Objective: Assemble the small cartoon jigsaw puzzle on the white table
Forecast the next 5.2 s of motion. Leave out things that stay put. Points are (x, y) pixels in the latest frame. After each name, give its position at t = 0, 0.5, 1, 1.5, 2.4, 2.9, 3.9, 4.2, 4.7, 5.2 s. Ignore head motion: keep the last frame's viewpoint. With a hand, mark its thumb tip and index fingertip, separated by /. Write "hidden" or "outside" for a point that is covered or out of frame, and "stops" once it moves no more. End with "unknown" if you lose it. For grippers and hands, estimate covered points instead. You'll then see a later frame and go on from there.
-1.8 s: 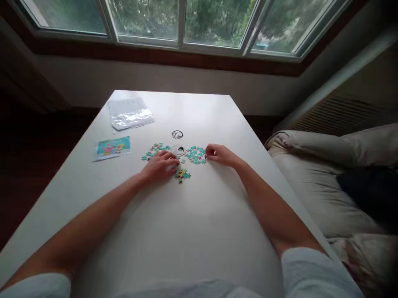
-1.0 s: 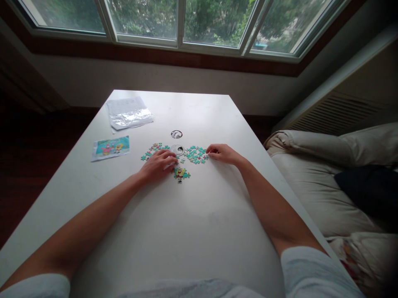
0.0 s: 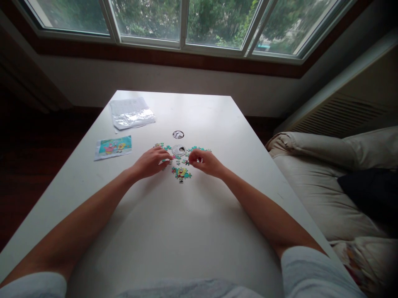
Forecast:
pink and teal jigsaw piece: (187, 162) (174, 173) (176, 172) (176, 171) (176, 173) (176, 172) hidden hidden hidden hidden
left hand: (170, 161)/(174, 161) (167, 168)/(171, 169) (170, 181)/(177, 180) (170, 182)/(178, 177) (168, 182)/(177, 177) (168, 183)/(177, 177) (169, 184)/(180, 178) (170, 185)/(181, 180) (171, 186)/(180, 182) (172, 185)/(180, 183)
right hand: (193, 163)/(192, 163) (180, 173)/(176, 173) (182, 171)/(180, 169) (180, 175)/(177, 170) (180, 174)/(176, 170) (180, 174)/(177, 170) (204, 163)/(204, 161) (205, 162)/(203, 161) (204, 162)/(204, 160) (204, 159)/(202, 160)

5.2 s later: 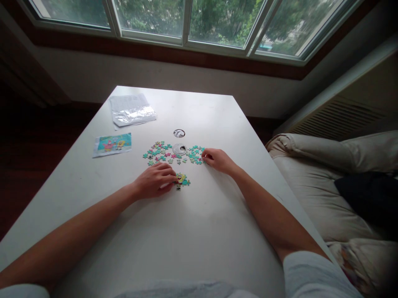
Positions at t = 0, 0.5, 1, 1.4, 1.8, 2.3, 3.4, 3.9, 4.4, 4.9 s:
pale multicolored jigsaw piece: hidden hidden hidden hidden (150, 163) (150, 163) (150, 163) (150, 163) (149, 158) (145, 156)
left hand: (172, 184)/(180, 182) (173, 175)/(178, 162) (173, 173)/(178, 166) (158, 155)/(158, 147) (147, 152)/(155, 146) (145, 152)/(155, 148) (150, 160)/(154, 158) (144, 155)/(152, 154) (146, 159)/(150, 156) (147, 159)/(149, 158)
right hand: (204, 159)/(203, 159) (183, 164)/(179, 157) (185, 165)/(181, 159) (189, 159)/(186, 154) (207, 146)/(203, 144) (209, 147)/(204, 144) (211, 151)/(209, 148) stops

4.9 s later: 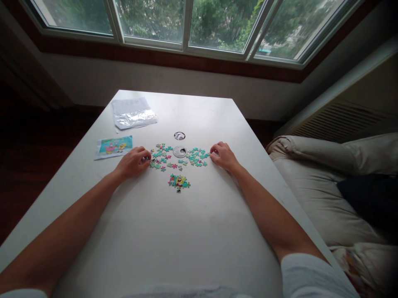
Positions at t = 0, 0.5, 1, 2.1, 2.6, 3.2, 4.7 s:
pale multicolored jigsaw piece: (146, 159) (149, 164) (171, 180) (172, 182) (172, 181) hidden hidden
left hand: (149, 161)/(150, 160) (154, 161)/(155, 163) (171, 181)/(172, 183) (169, 180)/(172, 182) (169, 179)/(172, 182) (169, 178)/(173, 179) (171, 182)/(170, 182)
right hand: (212, 154)/(211, 153) (212, 152)/(211, 153) (188, 166)/(184, 163) (188, 169)/(185, 167) (185, 171)/(187, 167) (188, 169)/(188, 167) (182, 176)/(180, 177)

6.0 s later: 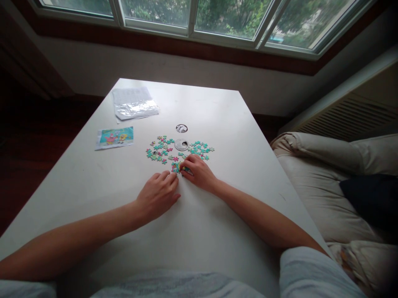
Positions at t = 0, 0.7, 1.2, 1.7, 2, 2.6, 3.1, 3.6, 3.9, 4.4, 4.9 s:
partly assembled cartoon puzzle section: (180, 167) (184, 171) (184, 171) (184, 171) (184, 171) (185, 175) stops
left hand: (178, 194)/(177, 184) (176, 190)/(177, 183) (177, 190)/(177, 186) (178, 191)/(178, 187) (178, 190)/(181, 184) (180, 191)/(186, 183) (180, 191)/(188, 184) (167, 152)/(169, 141) (170, 153)/(172, 142) (166, 143)/(170, 137) (162, 143)/(175, 136)
right hand: (182, 171)/(180, 170) (203, 152)/(198, 152) (210, 149)/(205, 149) (210, 153)/(206, 154) (210, 160)/(208, 158) (210, 161)/(208, 159) (208, 150)/(206, 151) (204, 145)/(202, 142) stops

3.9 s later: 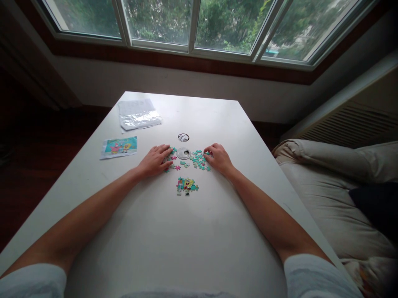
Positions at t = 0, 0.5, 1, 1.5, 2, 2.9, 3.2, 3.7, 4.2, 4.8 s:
left hand: (172, 162)/(174, 151) (168, 153)/(172, 146) (165, 152)/(176, 145) (168, 152)/(175, 149) (164, 150)/(166, 149) (166, 153)/(163, 153) (164, 150)/(163, 150) (166, 152)/(166, 151) (159, 145)/(160, 144) (158, 156)/(160, 156)

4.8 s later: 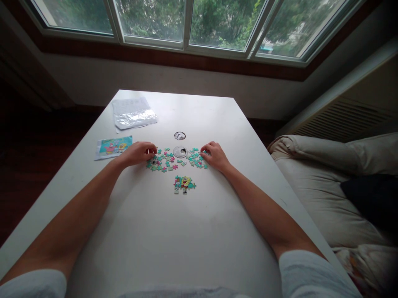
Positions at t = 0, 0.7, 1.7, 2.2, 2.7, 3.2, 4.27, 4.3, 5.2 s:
left hand: (154, 155)/(156, 155) (151, 164)/(154, 163) (150, 166)/(152, 164) (151, 163)/(151, 162) (153, 164)/(154, 163) (156, 164)/(154, 164) (160, 164)/(159, 164) stops

